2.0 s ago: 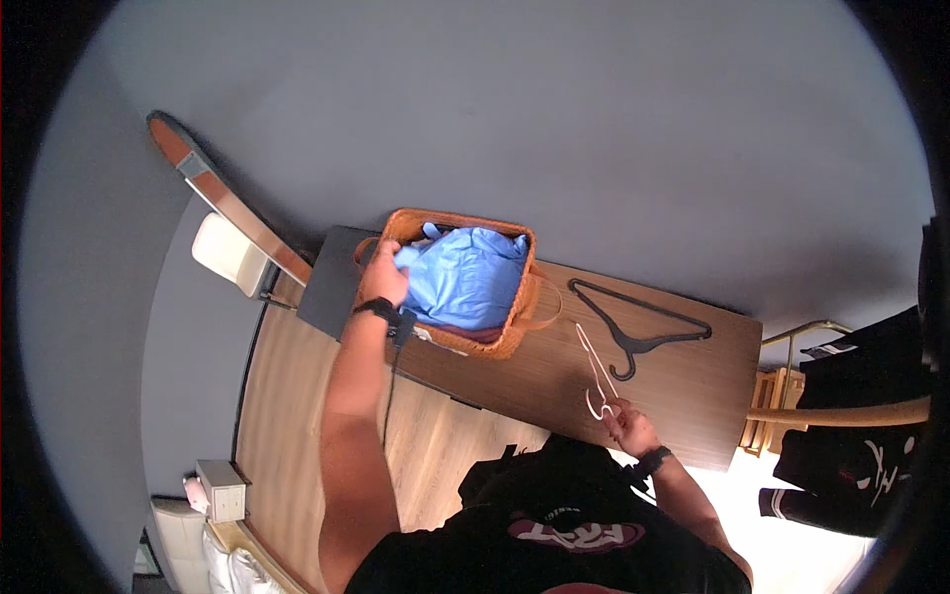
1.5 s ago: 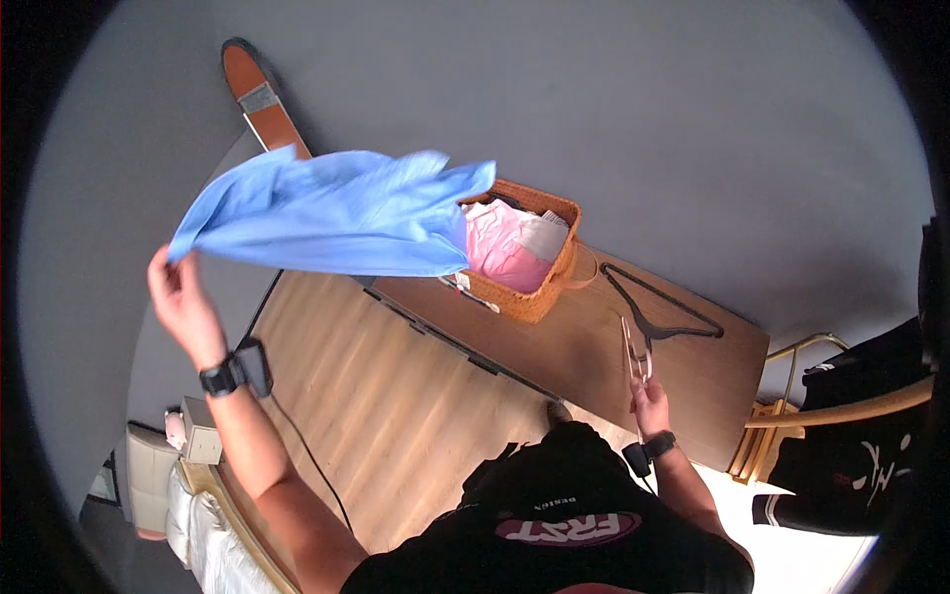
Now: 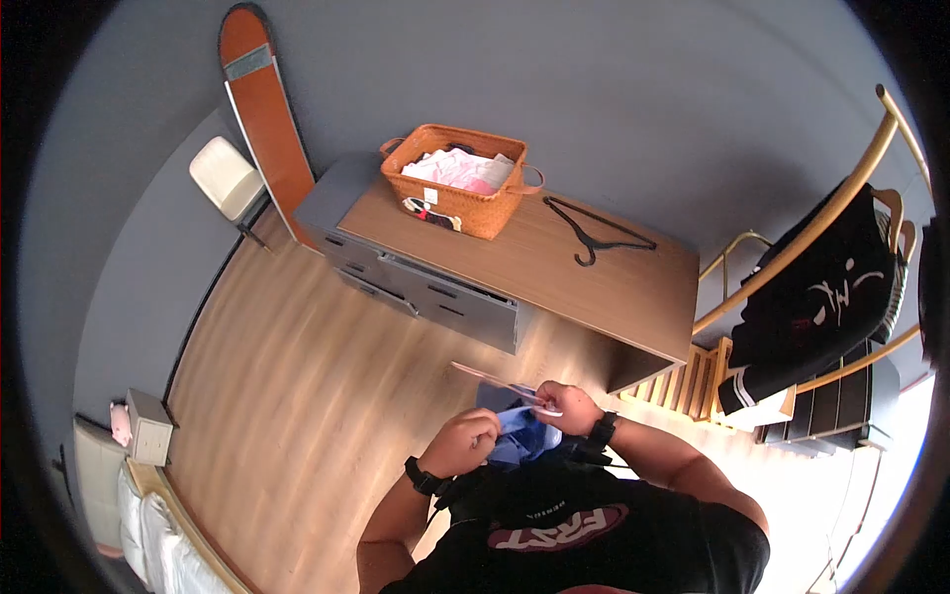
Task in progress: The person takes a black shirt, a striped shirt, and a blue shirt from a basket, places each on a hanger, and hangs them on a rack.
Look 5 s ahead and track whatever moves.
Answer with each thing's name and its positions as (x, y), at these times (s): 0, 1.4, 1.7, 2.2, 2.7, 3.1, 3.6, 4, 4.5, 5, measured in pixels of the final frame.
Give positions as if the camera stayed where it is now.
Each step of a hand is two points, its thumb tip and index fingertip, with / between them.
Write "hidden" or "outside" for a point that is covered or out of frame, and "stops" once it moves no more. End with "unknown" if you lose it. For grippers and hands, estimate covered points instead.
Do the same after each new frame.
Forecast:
blue collared shirt: (514, 431) (434, 385) (448, 388) (444, 398) (534, 391) (608, 418) (729, 434) (752, 434) (774, 428) (769, 439)
pink hanger: (512, 391) (540, 305) (454, 330) (475, 352) (533, 358) (625, 405) (760, 391) (766, 393) (779, 384) (771, 399)
left hand: (490, 433)/(490, 437) (393, 347)/(387, 336) (404, 336)/(397, 327) (339, 329)/(335, 320) (477, 346)/(462, 352) (565, 408)/(558, 361) (685, 387)/(682, 375) (737, 396)/(741, 381) (770, 375)/(770, 361) (766, 398)/(761, 387)
right hand: (534, 415)/(541, 403) (635, 325)/(610, 332) (554, 327)/(527, 349) (521, 342)/(520, 359) (570, 368)/(575, 360) (655, 404)/(657, 398) (784, 424)/(794, 382) (786, 420)/(786, 408) (800, 430)/(802, 424) (800, 448)/(799, 440)

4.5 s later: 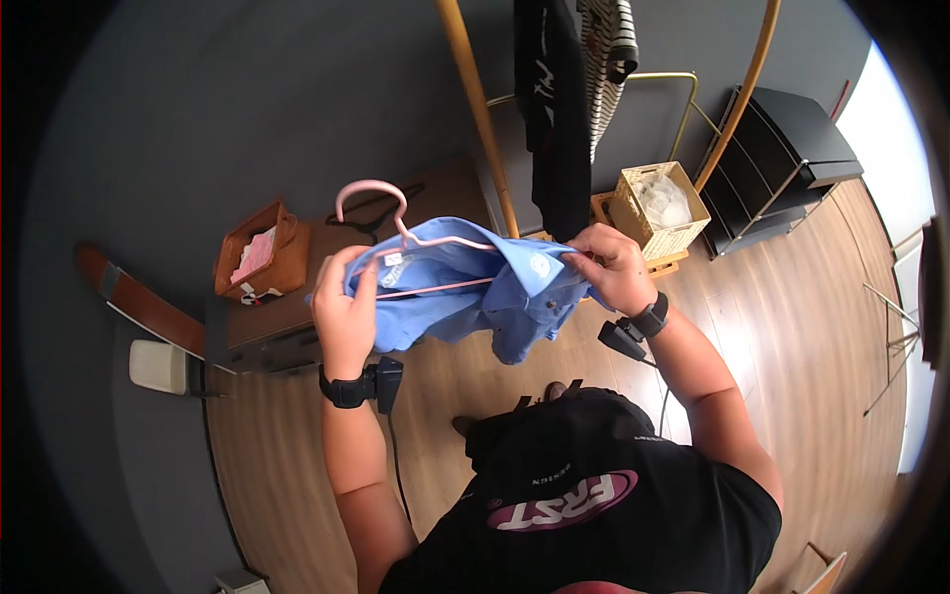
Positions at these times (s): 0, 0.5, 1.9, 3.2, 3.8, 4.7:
blue collared shirt: (472, 294) (491, 306) (579, 263) (694, 40) (696, 93) (604, 127)
pink hanger: (416, 255) (442, 269) (626, 211) outside outside hidden
left hand: (374, 263)/(363, 253) (425, 276)/(417, 268) (441, 294)/(402, 238) (458, 480)/(455, 478) (446, 478)/(444, 478) (396, 417)/(398, 417)
right hand: (570, 258)/(570, 249) (605, 274)/(597, 266) (718, 257)/(711, 245) outside outside (561, 365)/(567, 367)

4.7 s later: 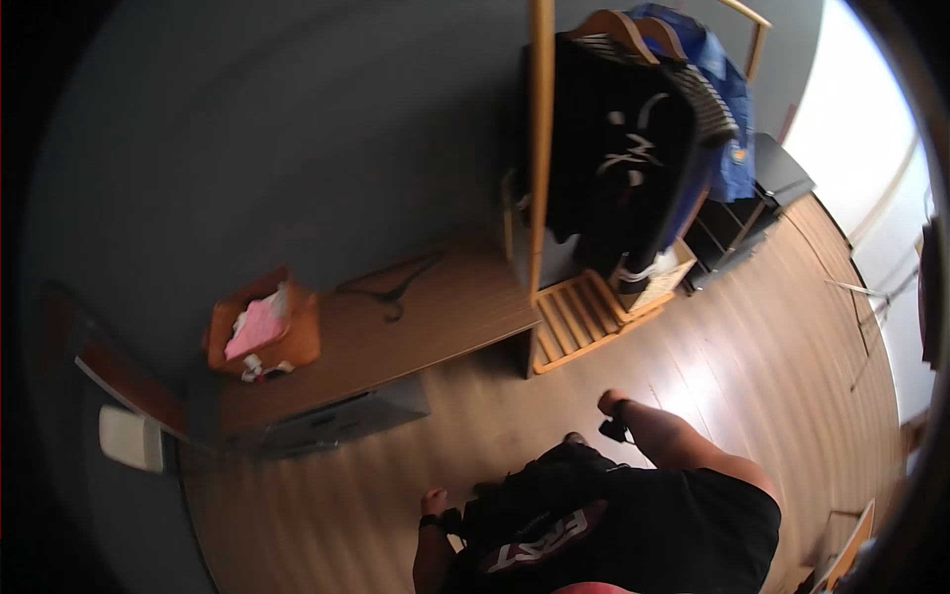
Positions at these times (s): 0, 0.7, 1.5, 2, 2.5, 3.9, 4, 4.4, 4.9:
white garment: (276, 301) (276, 301) (276, 301) (276, 301) (276, 301) (281, 321) (284, 322) (278, 322) (268, 319)
left hand: (444, 491)/(443, 491) (478, 578)/(473, 577) (253, 363)/(247, 358) (276, 343)/(268, 344) (259, 313)/(259, 312) (278, 307)/(275, 294) (279, 309)/(275, 297) (267, 320)/(265, 319) (267, 308)/(260, 303)
right hand: (598, 410)/(602, 411) (458, 411)/(459, 412) (401, 335)/(411, 337) (399, 329)/(409, 333) (383, 312)/(392, 315) stops

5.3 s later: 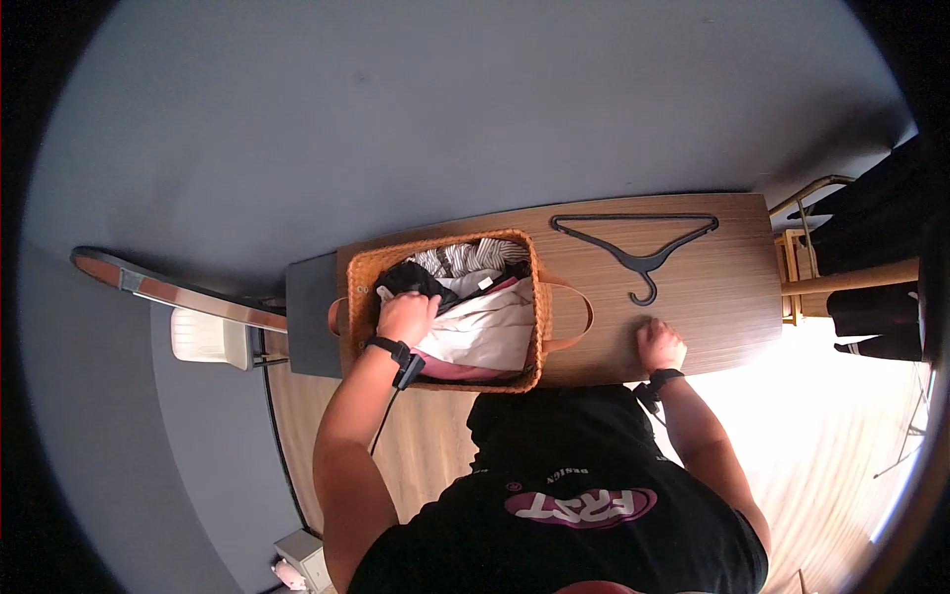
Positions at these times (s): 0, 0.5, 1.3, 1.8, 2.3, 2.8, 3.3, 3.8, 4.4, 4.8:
black hanger: (638, 248) (638, 248) (638, 248) (638, 248) (639, 238) (644, 247) (661, 258) (635, 330) (553, 438) (583, 416)
striped button-up shirt: (475, 258) (475, 258) (461, 270) (314, 285) (156, 342) (226, 561) outside outside outside outside
black garment: (416, 281) (434, 486) stops
left hand: (438, 300)/(422, 311) (442, 272)/(444, 253) (423, 282)/(413, 269) (213, 309)/(195, 285) unknown
right hand: (645, 328)/(653, 332) (646, 329)/(652, 332) (646, 328)/(653, 331) (651, 319)/(654, 313) (642, 295)/(639, 269) (648, 301)/(648, 286) (673, 336)/(660, 312) (634, 462)/(634, 443) (570, 564)/(563, 548) (587, 587)/(576, 580)

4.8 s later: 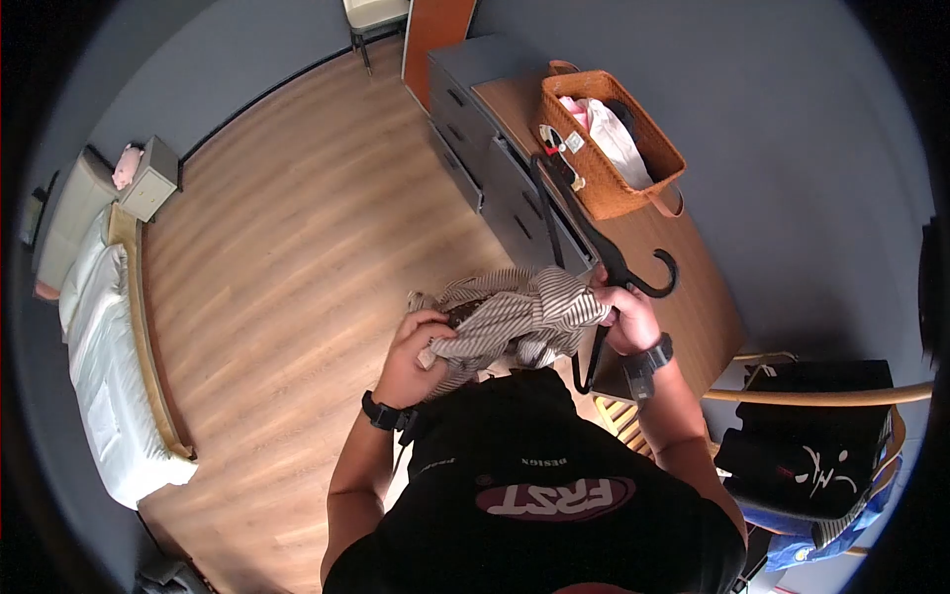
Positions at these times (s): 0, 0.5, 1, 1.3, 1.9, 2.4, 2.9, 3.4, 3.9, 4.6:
black hanger: (597, 264) (650, 239) (701, 219) (658, 198) (493, 306) (601, 201) (583, 168) (623, 158) (697, 150) (763, 202)
striped button-up shirt: (512, 319) (563, 311) (575, 285) (530, 289) (447, 297) (503, 280) (545, 284) (540, 248) (577, 237) (620, 280)
left hand: (444, 360)/(454, 338) (499, 355)/(488, 327) (520, 342)/(523, 339) (450, 288)/(470, 287) (400, 238)/(436, 234) (377, 251)/(389, 252) (504, 354)/(499, 306) (468, 295)/(471, 266) (496, 315)/(500, 316) (478, 254)/(485, 254)
right hand: (596, 296)/(595, 280) (643, 297)/(652, 271) (685, 239)/(691, 228) (643, 220)/(649, 210) (481, 351)/(490, 311) (602, 242)/(594, 220) (578, 205)/(571, 183) (625, 173)/(609, 166) (713, 177)/(684, 157) (770, 235)/(756, 222)

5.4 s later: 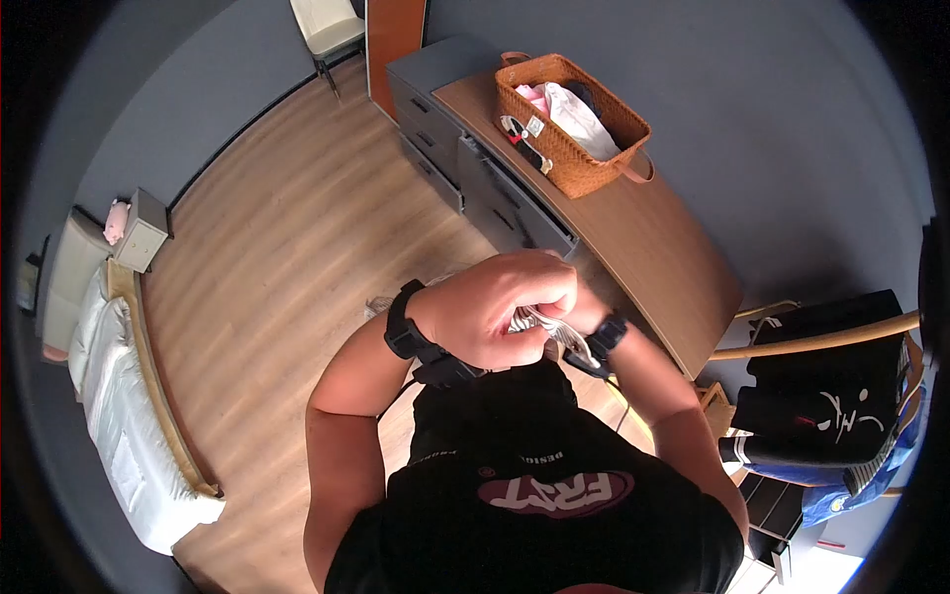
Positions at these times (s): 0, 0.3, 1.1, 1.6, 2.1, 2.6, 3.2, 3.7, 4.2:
black hanger: (556, 242) (520, 266) (565, 222) (607, 265) (693, 320) (734, 354) (761, 375) (761, 395) (749, 393)
striped button-up shirt: (546, 330) (477, 318) (528, 273) (545, 304) (608, 353) (644, 402) (668, 433) (677, 407) (682, 408)
left hand: (537, 328)/(535, 313) (450, 321)/(441, 307) (522, 282)/(511, 249) (519, 276)/(511, 261) (551, 321)/(539, 325) (544, 374)/(543, 381) (587, 413)/(574, 408) (582, 358)/(579, 343) (634, 350)/(622, 337)
right hand: (519, 303)/(518, 268) (502, 276)/(507, 251) (545, 254)/(554, 228) (588, 291)/(601, 270) (675, 360)/(691, 339) (724, 386)/(733, 369) (741, 399)/(749, 384) (737, 421)/(752, 402) (729, 416)/(740, 404)

